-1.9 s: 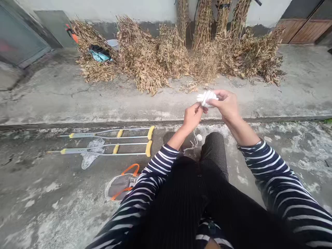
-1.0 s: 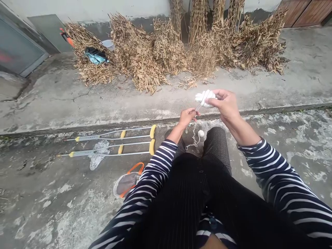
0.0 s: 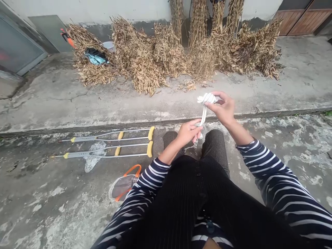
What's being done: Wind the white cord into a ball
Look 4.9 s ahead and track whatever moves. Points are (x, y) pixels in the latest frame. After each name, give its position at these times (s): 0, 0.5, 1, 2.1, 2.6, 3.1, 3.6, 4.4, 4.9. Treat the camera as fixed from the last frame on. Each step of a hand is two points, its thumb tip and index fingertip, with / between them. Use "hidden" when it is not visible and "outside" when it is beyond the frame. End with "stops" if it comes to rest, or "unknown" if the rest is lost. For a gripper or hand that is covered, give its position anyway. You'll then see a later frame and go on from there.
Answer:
white cord bundle: (207, 100) (201, 109) (200, 122) (209, 105) (223, 92) (217, 91) (214, 101) (210, 118) (206, 121)
left hand: (205, 127)/(203, 119) (201, 117)/(200, 122) (196, 115)/(199, 119) (195, 139)/(194, 141) (179, 107)/(180, 108) (219, 111)/(217, 108) (208, 108)/(209, 115) (202, 111)/(201, 112) (200, 117)/(201, 118)
right hand: (204, 103)/(209, 95) (199, 112)/(200, 105) (198, 127)/(194, 120) (209, 108)/(205, 100) (224, 94)/(218, 85) (217, 94)/(214, 86) (216, 103)/(212, 96) (209, 124)/(206, 110) (207, 124)/(206, 114)

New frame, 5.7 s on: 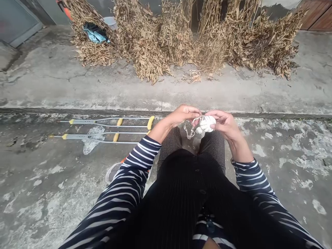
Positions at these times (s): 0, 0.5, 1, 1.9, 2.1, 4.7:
white cord bundle: (207, 124) (209, 124) (210, 129) (207, 132) (206, 131) hidden
left hand: (203, 117)/(201, 118) (200, 122)/(199, 125) (194, 115)/(195, 115) (200, 110)/(193, 117) (201, 112)/(194, 120) (214, 119)/(214, 120)
right hand: (208, 127)/(206, 115) (211, 128)/(210, 118) (211, 135)/(212, 120) (208, 137)/(207, 122) (207, 137)/(204, 123) unknown

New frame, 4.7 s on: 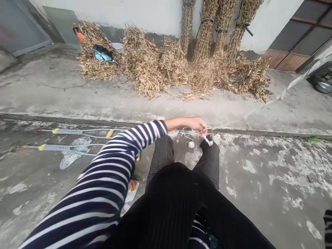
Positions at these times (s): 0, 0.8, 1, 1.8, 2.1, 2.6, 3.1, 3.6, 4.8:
white cord bundle: hidden (296, 66) (281, 70) (223, 91) (220, 98) (220, 96) (212, 107) stops
left hand: (204, 131)/(204, 132) (185, 119)/(185, 119) (181, 97)/(181, 97) (190, 122)/(187, 127) (182, 103)/(183, 106) (194, 118)/(193, 125) (208, 117)/(209, 110) (198, 115)/(195, 123) (197, 113)/(196, 117)

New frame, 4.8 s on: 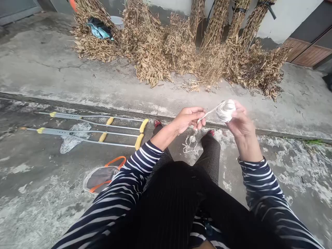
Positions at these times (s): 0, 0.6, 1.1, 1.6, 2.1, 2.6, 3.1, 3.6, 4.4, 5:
white cord bundle: (226, 111) (223, 136) (208, 144) (209, 145) (217, 139) (221, 138) (220, 138) (219, 142) (209, 139) (205, 127)
left hand: (207, 114)/(204, 117) (205, 133)/(206, 131) (199, 129)/(193, 132) (196, 126)/(194, 123) (197, 136)/(195, 139) (193, 130)/(198, 129) (186, 127)/(191, 130) (199, 123)/(194, 128) (202, 143)/(196, 144) (208, 136)/(205, 144)
right hand: (228, 114)/(227, 105) (226, 141)/(228, 128) (209, 148)/(212, 133) (210, 149)/(210, 137) (216, 144)/(220, 133) (220, 143)/(223, 133) (220, 144)/(222, 133) (219, 146)/(219, 137) (211, 142)/(211, 135) (207, 132)/(206, 123)

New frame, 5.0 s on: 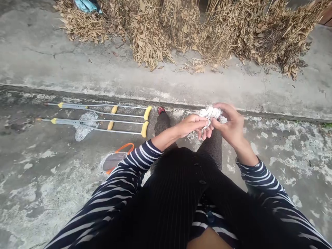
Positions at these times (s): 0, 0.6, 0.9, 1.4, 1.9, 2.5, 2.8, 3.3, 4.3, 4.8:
white cord bundle: (211, 113) (220, 106) (217, 107) (227, 105) (226, 94) (206, 113) (204, 118) (210, 123) (212, 127) (211, 130)
left hand: (214, 123)/(210, 131) (202, 115)/(203, 119) (204, 103)/(205, 104) (203, 102)/(204, 105) (203, 126)/(205, 131) (200, 95)/(210, 99) (197, 96)/(206, 98) (191, 106)/(186, 109) (205, 122)/(204, 127) (197, 124)/(196, 128)
right hand: (212, 118)/(211, 109) (217, 111)/(225, 102) (214, 112)/(223, 102) (222, 112)/(231, 100) (224, 98)/(229, 90) (208, 116)/(206, 111) (206, 121)/(201, 115) (210, 125)/(206, 121) (214, 129)/(211, 121) (213, 133)/(213, 125)

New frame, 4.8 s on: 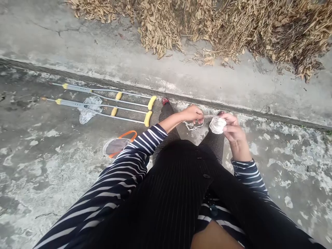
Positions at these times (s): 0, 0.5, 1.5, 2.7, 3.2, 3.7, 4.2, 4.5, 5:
white cord bundle: (217, 124) (227, 115) (225, 109) (221, 114) (218, 104) (229, 92) (222, 92) (214, 95) (211, 97)
right hand: (220, 128)/(220, 120) (227, 119)/(229, 107) (225, 115)/(226, 102) (220, 122)/(221, 108) (214, 110)/(218, 98) (224, 98)/(231, 84) (220, 98)/(223, 86) (215, 100)/(214, 92) (212, 101)/(210, 93)

